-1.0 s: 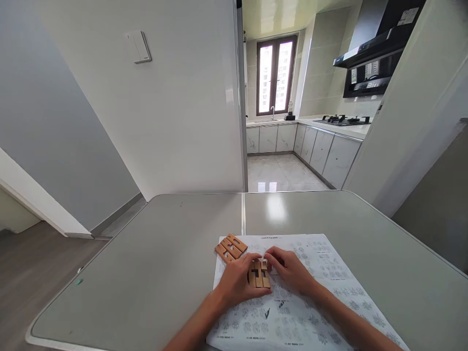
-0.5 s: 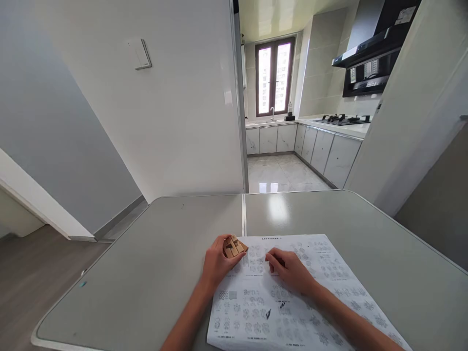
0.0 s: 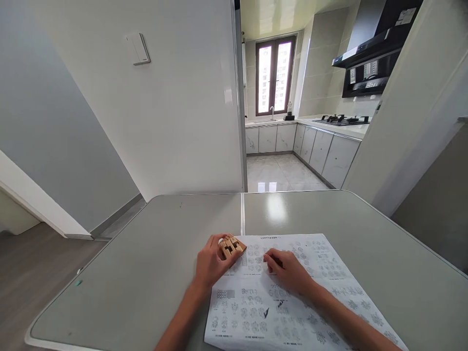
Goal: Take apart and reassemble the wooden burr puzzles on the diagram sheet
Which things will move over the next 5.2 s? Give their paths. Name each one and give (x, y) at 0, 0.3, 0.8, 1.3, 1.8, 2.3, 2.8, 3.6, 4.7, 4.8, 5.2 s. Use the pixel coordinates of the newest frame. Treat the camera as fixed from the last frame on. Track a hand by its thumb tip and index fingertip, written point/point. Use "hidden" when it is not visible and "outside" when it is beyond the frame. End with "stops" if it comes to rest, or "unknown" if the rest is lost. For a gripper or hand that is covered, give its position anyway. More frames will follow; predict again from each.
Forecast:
light wooden notched puzzle pieces: (232, 247) (232, 248) (232, 248) (232, 248) (232, 248) (232, 248) (234, 250) (234, 251) (241, 256) (242, 258) (244, 258)
brown slotted wooden slat: (228, 254) (228, 254) (228, 254) (228, 254) (228, 254) (228, 254) (225, 248) (225, 247) (230, 246) stops
left hand: (236, 250)/(227, 239) (211, 251)/(207, 253) (206, 236)/(204, 239) (206, 238)/(205, 241) (215, 241)/(214, 242) (223, 242)/(225, 240) (225, 244)/(227, 236) (224, 244)/(228, 237) (235, 248)/(241, 239) (236, 248)/(243, 239) (237, 251)/(244, 236)

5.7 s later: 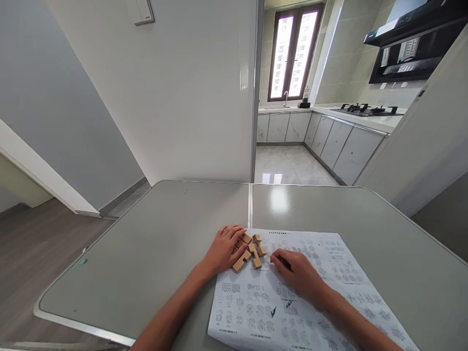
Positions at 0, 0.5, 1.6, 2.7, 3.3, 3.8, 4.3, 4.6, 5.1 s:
brown slotted wooden slat: (243, 241) (237, 241) (233, 240) (234, 239) (234, 241) (234, 242) (233, 240) (233, 239) (231, 235)
left hand: (246, 246)/(250, 232) (234, 238)/(240, 230) (238, 246)/(234, 236) (239, 246)/(233, 235) (240, 246)/(232, 239) (241, 253)/(234, 240) (237, 252)/(232, 240) (235, 245)/(232, 239) (234, 241)/(228, 237)

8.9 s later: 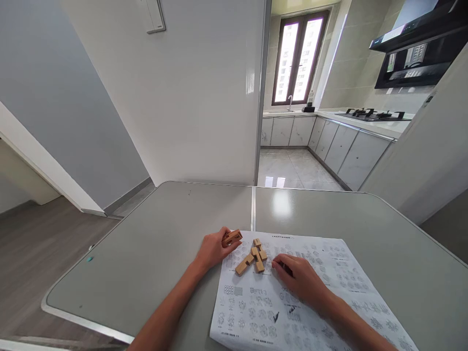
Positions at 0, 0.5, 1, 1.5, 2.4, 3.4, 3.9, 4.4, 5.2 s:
brown slotted wooden slat: (232, 238) (232, 237) (232, 236) (232, 235) (231, 237) (234, 230) (281, 251) (286, 262) (267, 234)
left hand: (240, 243)/(230, 239) (239, 242)/(232, 239) (238, 240)/(232, 241) (236, 237)/(232, 242) (237, 239)/(231, 243) (238, 229)/(233, 240) (284, 232)/(291, 255) (283, 239)/(288, 258) (268, 232)/(268, 245)
right hand: (276, 263)/(275, 272) (275, 264)/(275, 272) (275, 263)/(275, 271) (276, 263)/(276, 272) (275, 263)/(275, 272) (276, 261)/(276, 271) (304, 232)/(287, 243) (291, 240)/(287, 244) (301, 233)/(294, 231)

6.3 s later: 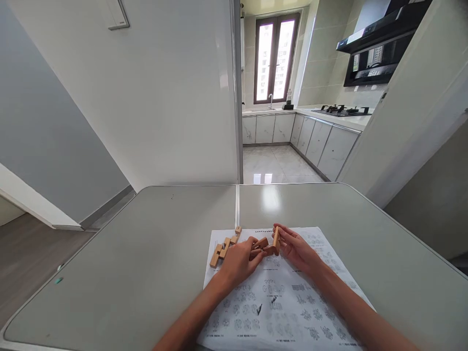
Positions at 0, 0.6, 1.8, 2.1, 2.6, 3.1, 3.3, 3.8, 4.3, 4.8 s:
brown slotted wooden slat: (260, 245) (253, 230) (249, 228) (251, 229) (253, 229) (255, 228) (255, 227) (256, 227) (257, 227) (266, 233)
brown slotted wooden slat: (276, 240) (265, 237) (260, 233) (260, 235) (262, 238) (260, 238) (260, 237) (260, 236) (259, 236) (255, 231)
brown slotted wooden slat: (268, 252) (259, 264) stops
left hand: (265, 253)/(260, 251) (253, 233)/(257, 240) (251, 240)/(250, 219) (250, 239)/(253, 221) unknown
right hand: (280, 229)/(274, 227) (276, 233)/(272, 230) (272, 236)/(273, 240) (268, 239)/(272, 245) (266, 244)/(265, 248) (266, 244)/(263, 255) stops

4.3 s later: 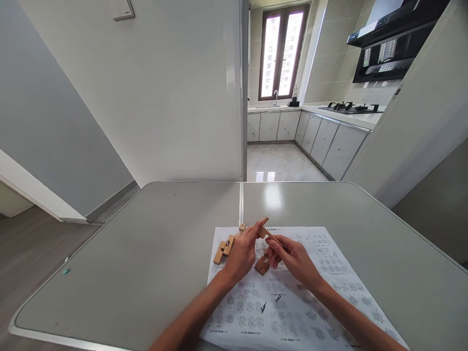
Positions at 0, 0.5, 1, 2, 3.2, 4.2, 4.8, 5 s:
brown slotted wooden slat: (263, 224) (271, 230) (267, 228) (265, 231) (249, 227) (253, 233) stops
brown slotted wooden slat: (264, 233) (260, 228) (259, 229) (261, 229) (257, 238) (258, 246) stops
brown slotted wooden slat: (263, 264) (263, 264) (263, 264) (263, 264) (263, 264) (263, 259) (270, 251) (270, 238)
left hand: (256, 236)/(265, 219) (265, 246)/(271, 225) (262, 244)/(265, 222) (262, 239)/(257, 218) (249, 224)/(251, 234) (248, 225)/(255, 241) stops
right hand: (272, 241)/(266, 247) (271, 239)/(268, 249) (269, 241)/(260, 240) (270, 240)/(263, 241) (270, 241)/(270, 249) (264, 266)/(269, 260) (264, 252)/(268, 256) (271, 239)/(271, 243)

